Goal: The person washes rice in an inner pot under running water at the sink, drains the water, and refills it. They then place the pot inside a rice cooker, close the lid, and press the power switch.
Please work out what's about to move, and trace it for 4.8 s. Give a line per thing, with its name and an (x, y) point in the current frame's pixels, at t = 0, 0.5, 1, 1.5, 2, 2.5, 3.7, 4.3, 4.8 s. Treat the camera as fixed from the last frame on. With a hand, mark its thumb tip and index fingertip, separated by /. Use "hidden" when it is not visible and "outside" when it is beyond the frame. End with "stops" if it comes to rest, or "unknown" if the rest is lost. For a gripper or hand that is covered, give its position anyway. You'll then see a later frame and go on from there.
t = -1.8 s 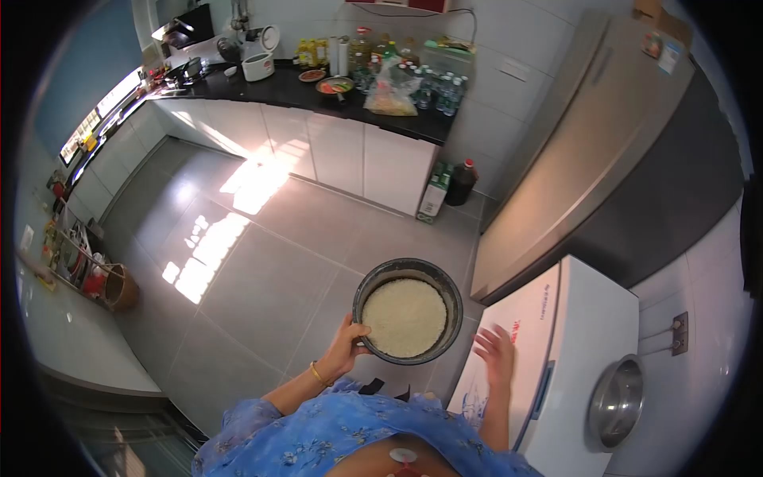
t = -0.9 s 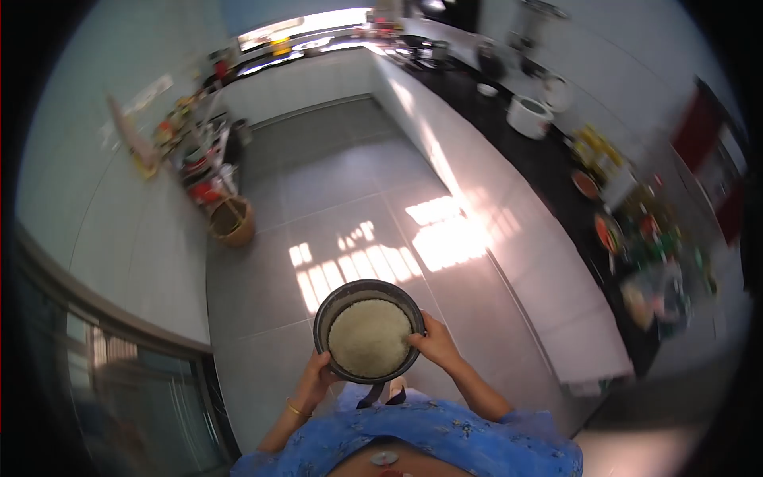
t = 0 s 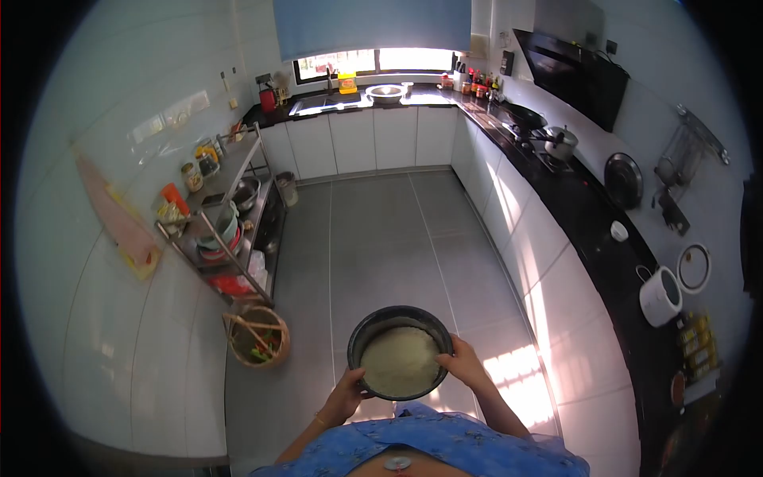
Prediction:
dark rice cooker inner pot: (399, 353) (336, 192) (339, 127) (323, 104) (328, 96) (330, 95) (335, 93) stops
left hand: (361, 368)/(372, 362) (308, 198)/(318, 205) (323, 128)/(330, 135) (311, 106)/(315, 109) (319, 97)/(320, 101) (323, 95)/(323, 99) (327, 91)/(324, 99) stops
right hand: (439, 357)/(440, 336) (359, 186)/(360, 181) (353, 124)/(356, 124) (338, 97)/(339, 100) (341, 82)/(341, 84) (326, 82)/(325, 84) (335, 96)/(334, 97) (333, 98)/(332, 98) (334, 101)/(332, 103)

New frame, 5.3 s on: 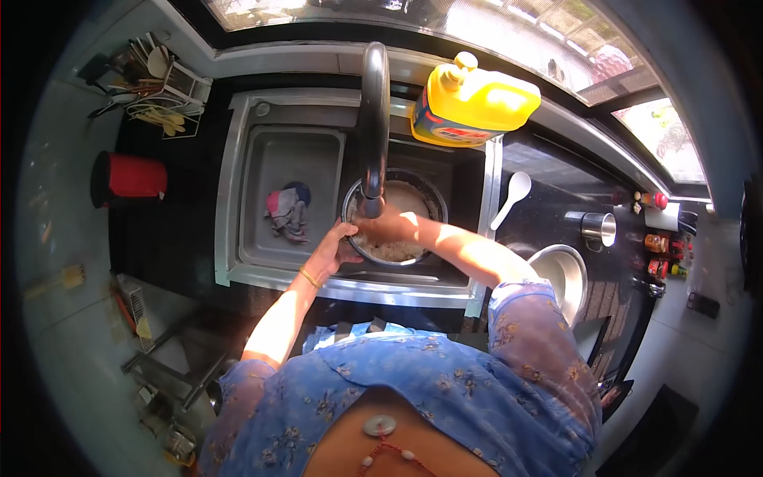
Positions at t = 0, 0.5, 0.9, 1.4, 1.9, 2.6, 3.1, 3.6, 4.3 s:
right hand: (370, 235)/(354, 230) (366, 241)/(358, 235) (380, 254)/(376, 247) (379, 249)/(375, 246) (384, 248)/(379, 246) (362, 224)/(357, 222) (356, 240)/(352, 240) (369, 250)/(367, 244) (366, 211)/(368, 199)

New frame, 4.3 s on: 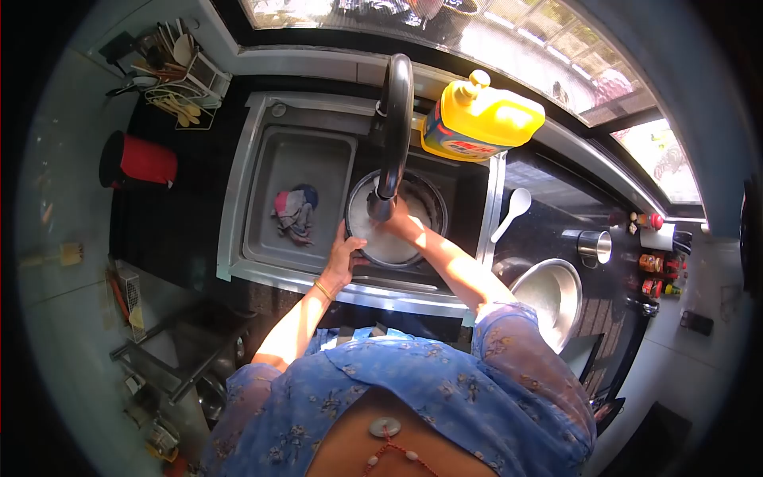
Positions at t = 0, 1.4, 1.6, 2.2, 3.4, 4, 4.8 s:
dark rice cooker inner pot: (396, 218) (388, 210) (386, 211) (387, 214) (365, 284) (368, 290) (366, 292)
left hand: (360, 241)/(355, 220) (355, 235)/(343, 212) (353, 237)/(344, 215) (357, 239)/(344, 219) (338, 314)/(325, 292) stops
right hand: (373, 217)/(375, 205) (365, 206)/(364, 201) (364, 239)/(362, 229) (386, 187)/(384, 183) (355, 294)/(358, 279) (359, 324)/(349, 313) (361, 286)/(358, 274)

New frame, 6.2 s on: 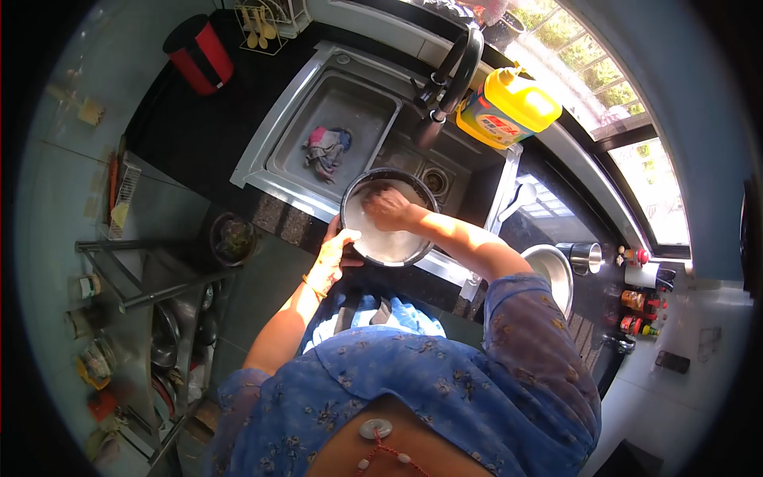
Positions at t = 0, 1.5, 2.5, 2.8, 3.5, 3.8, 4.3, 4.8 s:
dark rice cooker inner pot: (389, 217) (391, 219) (391, 219) (391, 218) (398, 212) (408, 204) (418, 202) (423, 195)
left hand: (355, 234)/(347, 214) (355, 233)/(345, 215) (356, 234)/(347, 213) (355, 232)/(347, 214) (362, 226)/(351, 205) (372, 217)/(369, 200) (385, 210)/(369, 189) (391, 203)/(379, 182)
right hand: (372, 218)/(370, 208) (391, 236)/(392, 227) (360, 225)/(353, 216) (389, 239)/(388, 225) (381, 208)/(395, 215) (400, 200)/(416, 192) (390, 233)/(378, 219) (393, 190)/(406, 189)

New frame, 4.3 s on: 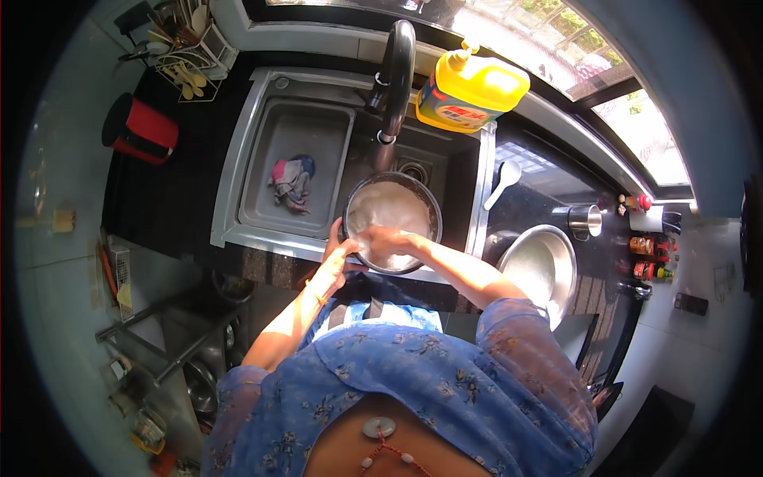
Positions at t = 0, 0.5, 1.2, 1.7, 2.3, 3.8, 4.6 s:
dark rice cooker inner pot: (391, 223) (395, 213) (401, 207) (403, 202) (396, 199) (391, 209) (384, 219)
left hand: (358, 245)/(340, 220) (362, 235)/(348, 210) (368, 227)/(355, 205) (371, 222)/(360, 200) (368, 215)/(356, 197) (372, 214)/(345, 211) (356, 235)/(338, 217)
right hand: (372, 259)/(358, 244) (365, 216)/(377, 209) (385, 247)/(376, 234) (376, 208)/(390, 190) (417, 175)/(414, 176) (423, 226)/(419, 215) (420, 233)/(416, 223)

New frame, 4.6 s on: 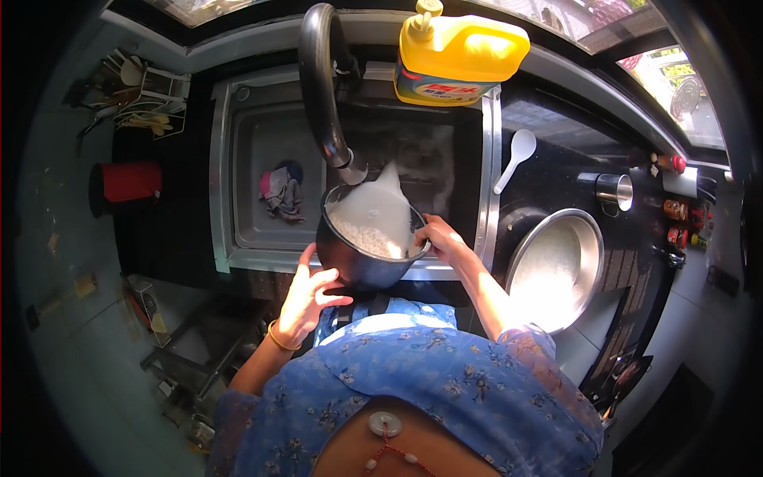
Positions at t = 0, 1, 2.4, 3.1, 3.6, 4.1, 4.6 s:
dark rice cooker inner pot: (371, 234) (365, 242) (331, 253) (333, 262) (333, 263) (330, 258) (330, 234)
left hand: (332, 273)/(318, 244) (326, 284)/(310, 254) (305, 271)/(277, 243) (314, 277)/(282, 245) (314, 279)/(281, 245) (300, 276)/(276, 249) (295, 255)/(279, 233)
right hand: (417, 240)/(416, 221) (409, 247)/(405, 236) (371, 270)/(380, 256) (350, 249)/(350, 245) (350, 246)/(351, 245) (404, 206)/(402, 206) (363, 109)/(357, 100)

